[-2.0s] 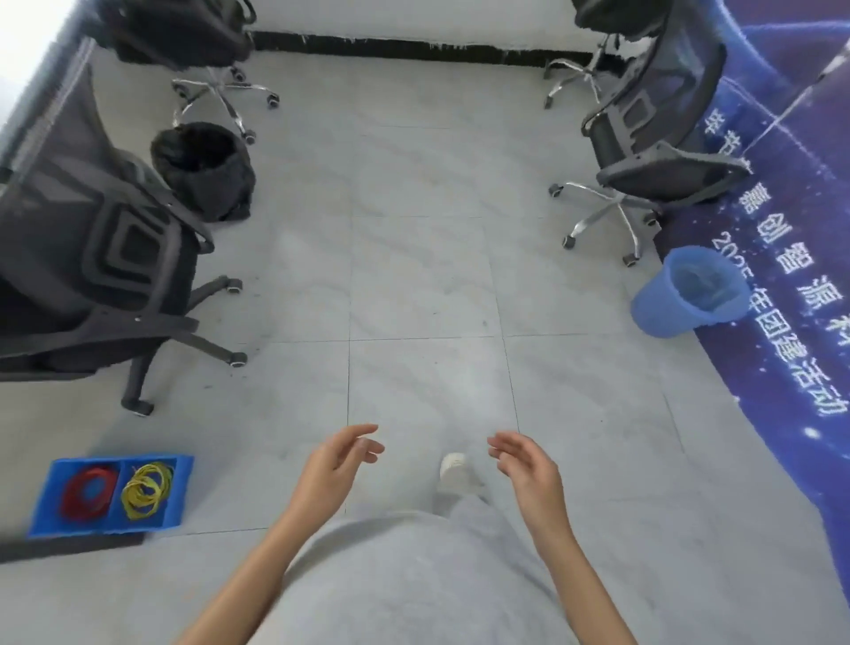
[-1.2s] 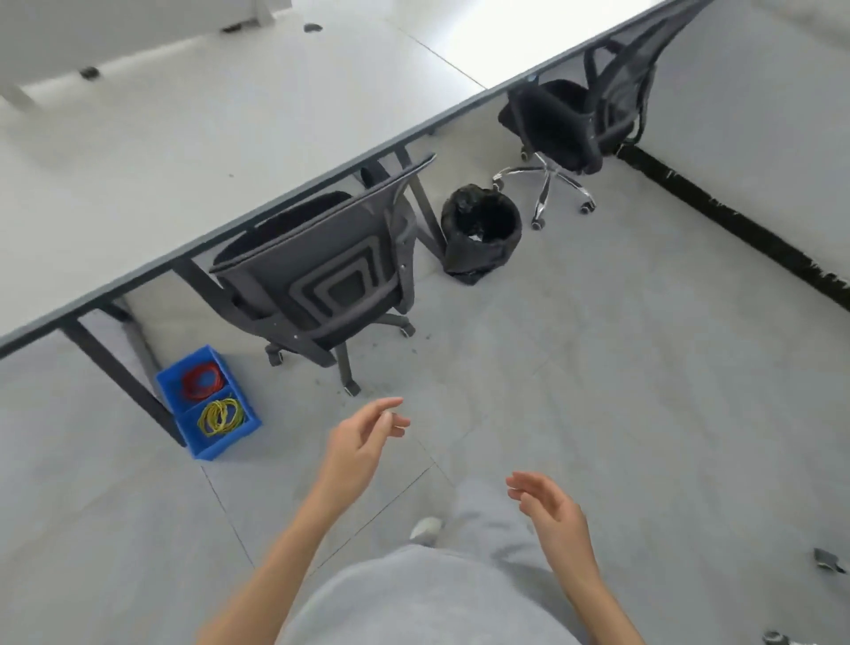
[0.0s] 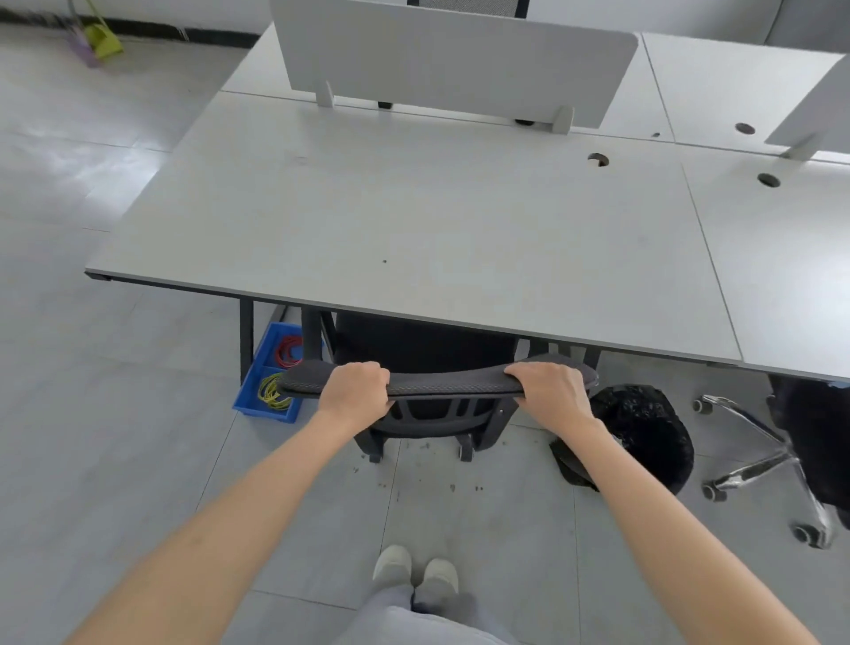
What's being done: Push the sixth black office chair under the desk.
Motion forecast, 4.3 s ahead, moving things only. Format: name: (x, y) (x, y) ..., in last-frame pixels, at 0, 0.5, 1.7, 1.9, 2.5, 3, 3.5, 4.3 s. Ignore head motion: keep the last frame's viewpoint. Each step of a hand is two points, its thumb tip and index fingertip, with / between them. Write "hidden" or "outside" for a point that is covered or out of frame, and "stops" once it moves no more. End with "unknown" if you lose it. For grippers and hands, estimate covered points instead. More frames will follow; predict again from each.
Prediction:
black mesh office chair with black base: (428, 386) (427, 398) (424, 414) (422, 400) (416, 372) (419, 375) (625, 395) (625, 395)
left hand: (392, 391)/(380, 384) (355, 416)/(354, 401) (342, 497)/(334, 485) (354, 439)/(342, 431) (361, 337)/(358, 329) (361, 343)/(366, 325) (438, 513)/(459, 516) outside
right hand: (515, 384)/(504, 366) (487, 478)/(490, 464) (535, 492)/(516, 476) (511, 434)/(493, 417) (478, 357)/(474, 342) (480, 360)/(477, 342) outside/(562, 619) outside

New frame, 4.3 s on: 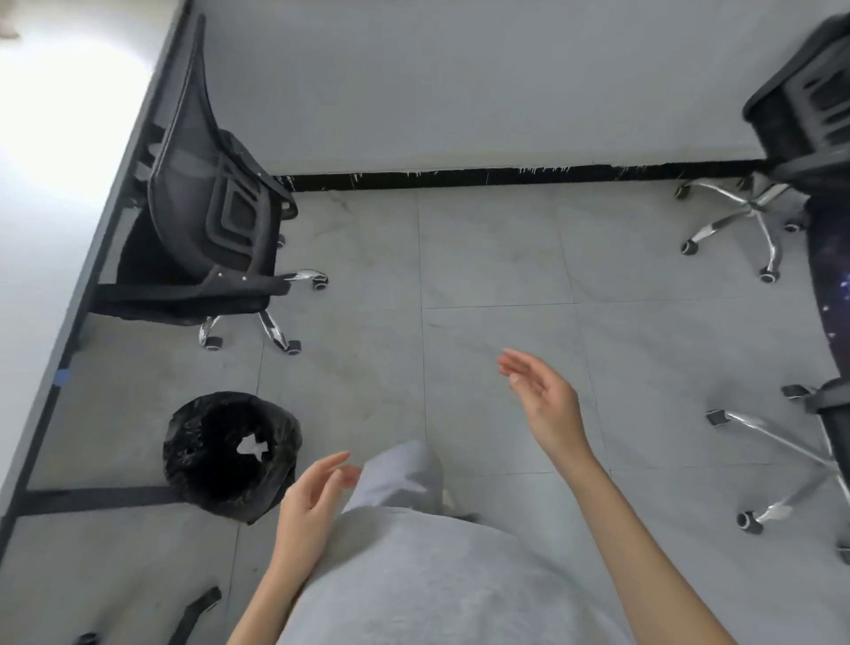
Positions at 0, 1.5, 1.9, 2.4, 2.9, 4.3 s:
black mesh office chair with chrome base: (199, 233) (199, 233) (227, 236) (226, 238) (251, 230) (226, 247)
left hand: (346, 470)/(356, 457) (264, 94)/(251, 83) (193, 133)/(169, 142) (165, 139)/(161, 151) (222, 162)/(217, 160) (138, 146)/(132, 153)
right hand: (511, 378)/(501, 353) outside (200, 67)/(190, 75) (176, 64)/(181, 73) (257, 72)/(250, 65) (162, 70)/(157, 76)

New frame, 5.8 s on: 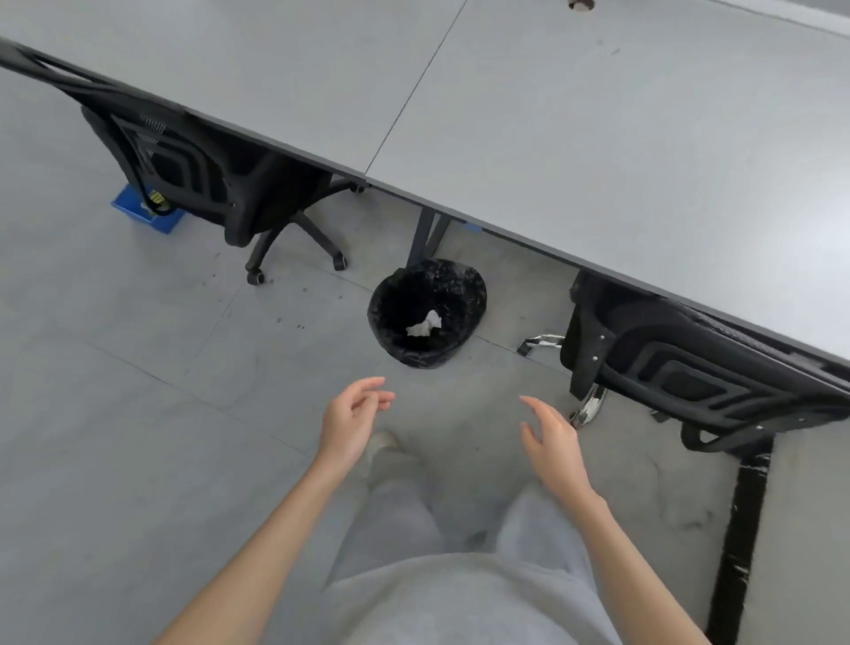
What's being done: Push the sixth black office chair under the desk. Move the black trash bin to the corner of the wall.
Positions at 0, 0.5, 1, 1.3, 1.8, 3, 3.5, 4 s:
black trash bin with black liner: (426, 313) (426, 313) (426, 313) (422, 309) (425, 328) outside outside outside
left hand: (369, 396)/(385, 383) (345, 302)/(359, 302) (359, 289)/(367, 291) (375, 297)/(375, 289) (375, 321)/(378, 318) outside outside outside
right hand: (528, 426)/(523, 399) (453, 354)/(453, 349) (423, 355)/(430, 351) (434, 353)/(447, 359) (438, 377)/(440, 376) outside outside outside

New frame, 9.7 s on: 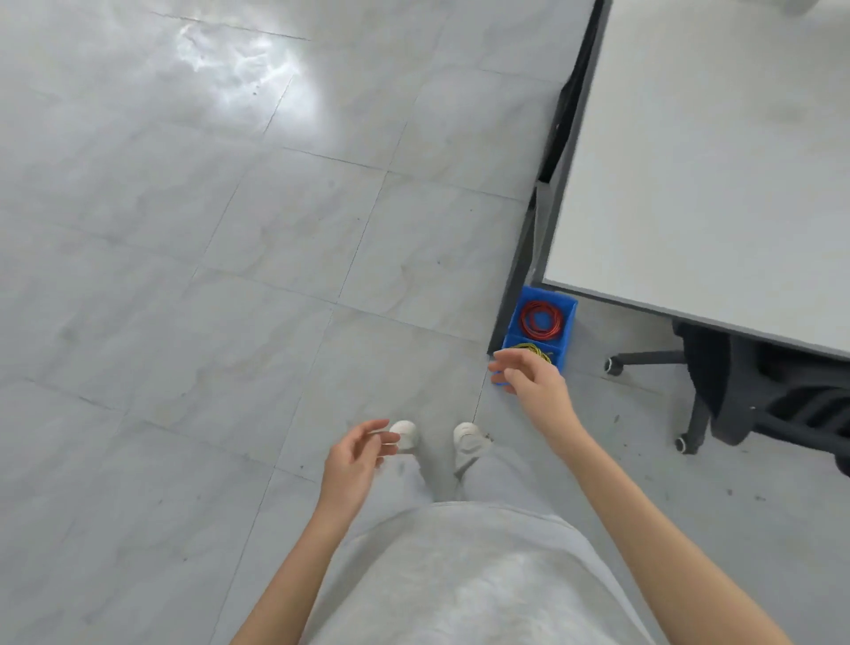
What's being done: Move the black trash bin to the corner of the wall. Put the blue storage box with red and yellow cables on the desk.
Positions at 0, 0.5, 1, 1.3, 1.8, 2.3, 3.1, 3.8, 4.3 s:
blue storage box with red and yellow cables: (537, 335) (537, 335) (537, 335) (534, 344) (534, 410) (541, 423) (545, 496) (694, 508) (747, 251)
left hand: (375, 437)/(392, 424) (448, 370)/(461, 374) (507, 382)/(510, 385) (503, 384)/(508, 380) (517, 449)/(531, 457) (511, 387)/(509, 374) (504, 425)/(496, 426) (606, 373)/(582, 381) (647, 154)/(628, 171)
right hand: (511, 375)/(493, 360) (528, 435)/(527, 420) (534, 425)/(533, 418) (525, 416)/(524, 410) (543, 462)/(544, 468) (570, 476)/(569, 477) (604, 589)/(597, 589) outside outside

